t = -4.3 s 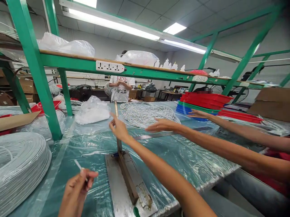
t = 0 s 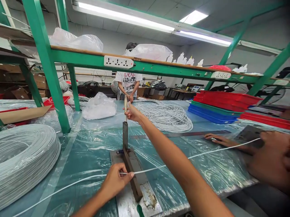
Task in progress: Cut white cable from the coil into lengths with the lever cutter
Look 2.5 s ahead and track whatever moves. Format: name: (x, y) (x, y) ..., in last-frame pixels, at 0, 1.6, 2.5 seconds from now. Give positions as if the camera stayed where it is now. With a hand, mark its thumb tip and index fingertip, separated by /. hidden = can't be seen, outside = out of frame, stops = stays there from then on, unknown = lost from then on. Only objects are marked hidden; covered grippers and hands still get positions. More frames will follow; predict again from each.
cutter lever with wooden handle: (126, 115) (157, 188) (124, 115)
white cable strand: (123, 174) (114, 172) (106, 172)
left hand: (132, 172)/(126, 177) (127, 167)/(124, 172) (108, 168)/(108, 184)
right hand: (129, 102)/(123, 110) (164, 210)/(153, 182) (118, 115)/(118, 110)

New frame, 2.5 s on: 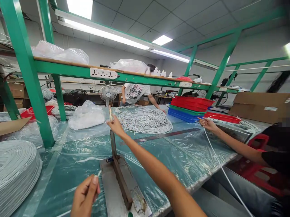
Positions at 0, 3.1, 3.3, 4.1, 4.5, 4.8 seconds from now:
cutter lever with wooden handle: (111, 122) (111, 124) (111, 124) (114, 123) (135, 154) (141, 186)
white cable strand: (94, 181) hidden (109, 186) (111, 183) (111, 180) (111, 180)
left hand: (96, 176)/(96, 194) (104, 197)/(108, 178) (120, 185)/(121, 189) (118, 179)/(117, 186) (120, 176)/(114, 182) (119, 176)/(113, 182)

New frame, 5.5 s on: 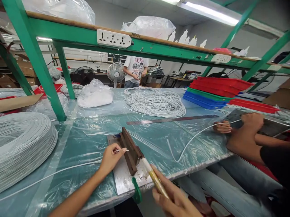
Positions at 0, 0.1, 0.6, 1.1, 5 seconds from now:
cutter lever with wooden handle: (150, 169) (148, 159) (124, 101) (119, 104) (119, 104)
white cable strand: (114, 153) (110, 151) (112, 168) (94, 146) (105, 163)
left hand: (124, 149)/(119, 154) (121, 147)/(118, 152) (123, 161)/(120, 173) (96, 141)/(101, 153) (123, 158)/(124, 162)
right hand: (151, 193)/(147, 169) (159, 176)/(149, 158) (129, 83)/(123, 92) (112, 118)/(109, 109) (94, 139)/(95, 150)

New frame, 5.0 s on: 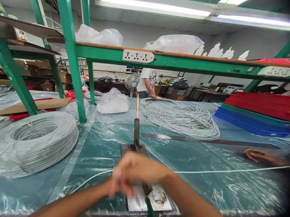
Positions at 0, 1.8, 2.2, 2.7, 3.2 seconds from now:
cutter lever with wooden handle: (137, 113) (168, 176) (167, 180) (161, 150) (156, 125)
white cable strand: (120, 170) (131, 166) (133, 165) (127, 166) (97, 187)
left hand: (139, 169)/(140, 174) (138, 166)/(138, 168) (138, 165)/(138, 167) (137, 165)/(137, 169) (105, 179)/(111, 190)
right hand: (116, 143)/(116, 153) (175, 196)/(174, 197) (166, 198)/(161, 185) unknown

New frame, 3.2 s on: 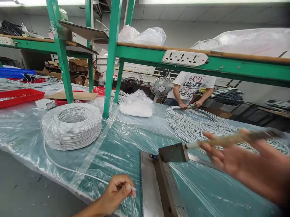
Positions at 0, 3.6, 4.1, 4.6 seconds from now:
cutter lever with wooden handle: (202, 145) (170, 121) stops
white cable strand: (120, 187) outside (175, 207) (114, 169)
right hand: (230, 131)/(203, 136) outside/(161, 198) (184, 203)/(157, 199) (116, 163)/(107, 164)

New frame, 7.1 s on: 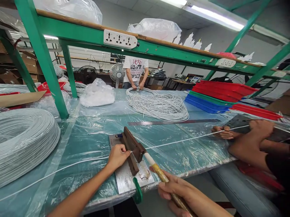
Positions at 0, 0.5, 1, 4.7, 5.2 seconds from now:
cutter lever with wooden handle: (153, 163) (153, 165) (152, 158) (127, 100) (127, 100)
white cable strand: (122, 153) (123, 153) (111, 150) (134, 157) (86, 172)
left hand: (129, 151)/(124, 155) (131, 151)/(124, 155) (124, 145)/(121, 150) unknown
right hand: (157, 179)/(150, 168) (152, 185)/(149, 182) (170, 169)/(155, 149) (144, 147)/(132, 155) (82, 157)/(70, 170)

